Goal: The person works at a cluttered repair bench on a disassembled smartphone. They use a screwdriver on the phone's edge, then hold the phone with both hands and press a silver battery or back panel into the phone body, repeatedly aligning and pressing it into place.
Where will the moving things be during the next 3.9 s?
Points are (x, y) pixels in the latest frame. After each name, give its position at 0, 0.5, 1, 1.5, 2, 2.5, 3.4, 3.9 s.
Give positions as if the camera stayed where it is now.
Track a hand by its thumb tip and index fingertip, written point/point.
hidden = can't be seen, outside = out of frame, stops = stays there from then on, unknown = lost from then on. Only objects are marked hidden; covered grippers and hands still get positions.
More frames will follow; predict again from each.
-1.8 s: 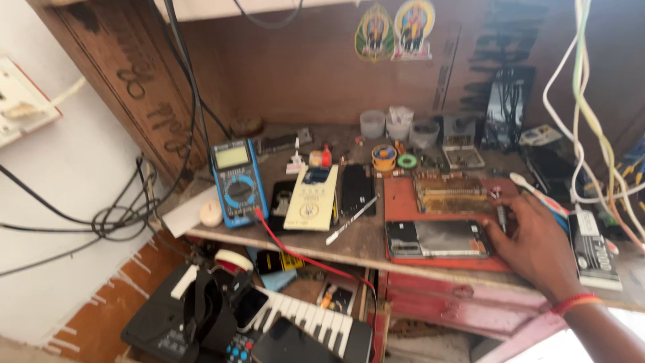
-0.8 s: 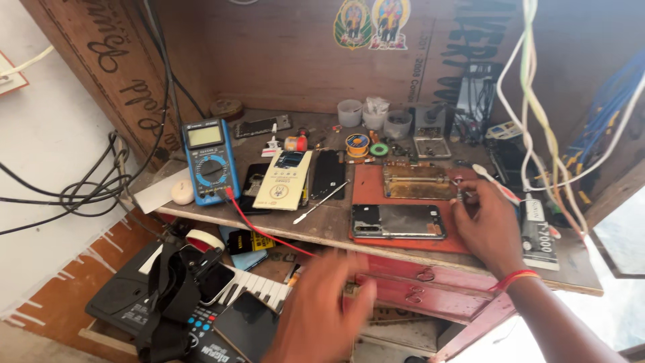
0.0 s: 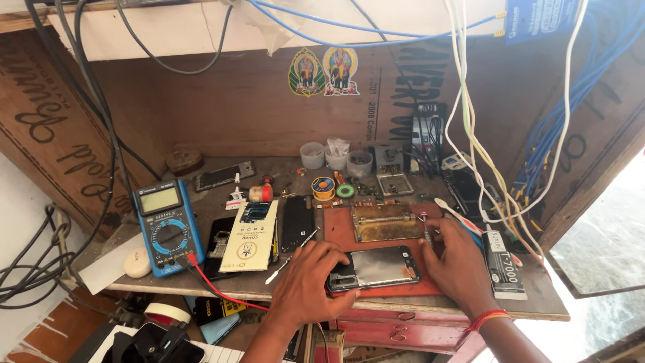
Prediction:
small silver screwdriver: (426, 233) (425, 232) (427, 234) (445, 218) (449, 224) (434, 226) (432, 230) (428, 233)
left hand: (354, 295)/(343, 266) (354, 300)/(351, 271) (334, 277)/(341, 258) (326, 266)/(338, 257) (351, 297)/(349, 259) (358, 293)/(351, 257) (355, 293)/(348, 253) (351, 293)/(347, 253)
right hand: (423, 242)/(431, 226) (427, 242)/(435, 226) (426, 244)/(438, 229) (452, 231)/(451, 213) (441, 236)/(474, 202) (425, 241)/(448, 201) (420, 239)/(438, 206) (415, 241)/(434, 209)

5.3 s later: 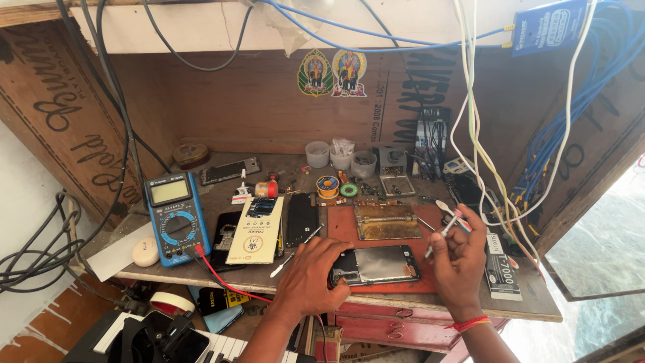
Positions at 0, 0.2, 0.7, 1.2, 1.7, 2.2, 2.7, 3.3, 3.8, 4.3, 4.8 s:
small silver screwdriver: (445, 230) (445, 231) (437, 234) (439, 233) (435, 236) (446, 233) (439, 229) (433, 232) (440, 228) (435, 229) (428, 229)
right hand: (435, 236)/(458, 210) (434, 236)/(453, 211) (427, 240)/(444, 213) (429, 240)/(447, 214) (427, 243)/(442, 214) (438, 234)/(459, 211) (429, 233)/(451, 208) (424, 240)/(441, 210) (429, 235)/(454, 207) (427, 236)/(449, 208) (422, 239)/(437, 206)

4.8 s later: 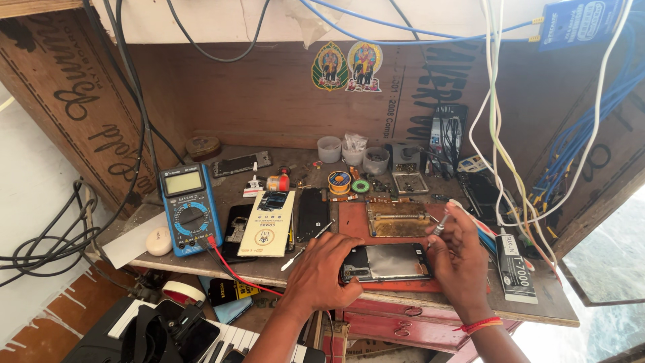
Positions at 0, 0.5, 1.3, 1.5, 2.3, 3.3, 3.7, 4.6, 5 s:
small silver screwdriver: (439, 228) (452, 224) (440, 226) (440, 226) (441, 226) (430, 221) (439, 222) (452, 223) (395, 215)
left hand: (352, 283)/(357, 241) (353, 284)/(358, 241) (352, 283)/(357, 242) (353, 284)/(357, 242) (353, 284)/(357, 242) (353, 283)/(357, 240) (354, 283)/(358, 238) (367, 291)/(354, 222) (375, 280)/(345, 219)
right hand: (434, 238)/(450, 204) (441, 233)/(470, 205) (432, 235)/(457, 201) (432, 235)/(457, 201) (431, 235)/(459, 200) (427, 232)/(440, 198) (432, 232)/(459, 199) (444, 230)/(478, 198) (388, 229)/(411, 191)

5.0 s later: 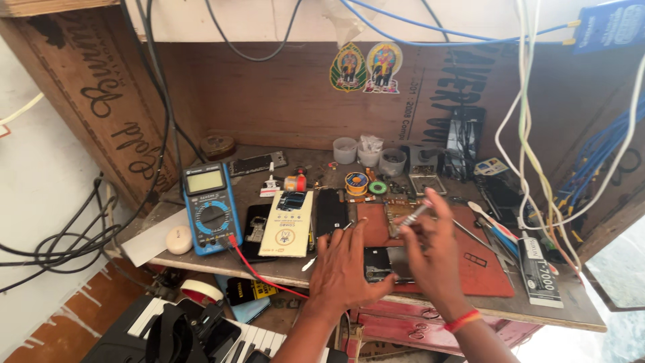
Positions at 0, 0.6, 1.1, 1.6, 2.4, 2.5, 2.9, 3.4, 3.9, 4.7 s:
small silver screwdriver: (412, 217) (387, 221) (381, 222) (376, 221) (388, 223) (402, 223) (397, 233) (411, 243) (405, 245) (399, 250)
left hand: (392, 281)/(360, 220) (391, 286)/(360, 221) (392, 286)/(361, 220) (391, 285)/(360, 220) (393, 286)/(361, 218) (395, 287)/(360, 218) (400, 290)/(360, 218) stops
right hand: (405, 231)/(428, 193) (383, 232)/(399, 193) (380, 235)/(388, 195) (376, 233)/(377, 195) (387, 235)/(401, 198) (396, 234)/(419, 199) (391, 245)/(412, 206) (403, 253)/(423, 215) (397, 255)/(416, 217) (388, 263)/(404, 223)

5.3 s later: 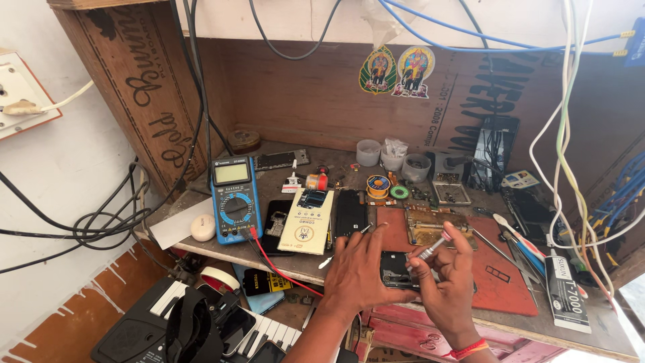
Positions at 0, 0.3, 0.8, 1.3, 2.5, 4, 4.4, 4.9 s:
small silver screwdriver: (429, 250) (426, 246) (485, 229) (476, 244) (474, 235) stops
opened black smartphone with silver battery: (427, 273) (425, 273) (423, 272) (423, 271) (419, 265) stops
left hand: (416, 304)/(379, 225) (411, 299)/(379, 225) (412, 293)/(376, 224) (409, 291)/(375, 225) (407, 284)/(378, 240) stops
right hand: (415, 262)/(446, 227) (413, 259)/(449, 224) (471, 241)/(493, 227) (468, 252)/(485, 247) (470, 243)/(482, 231) stops

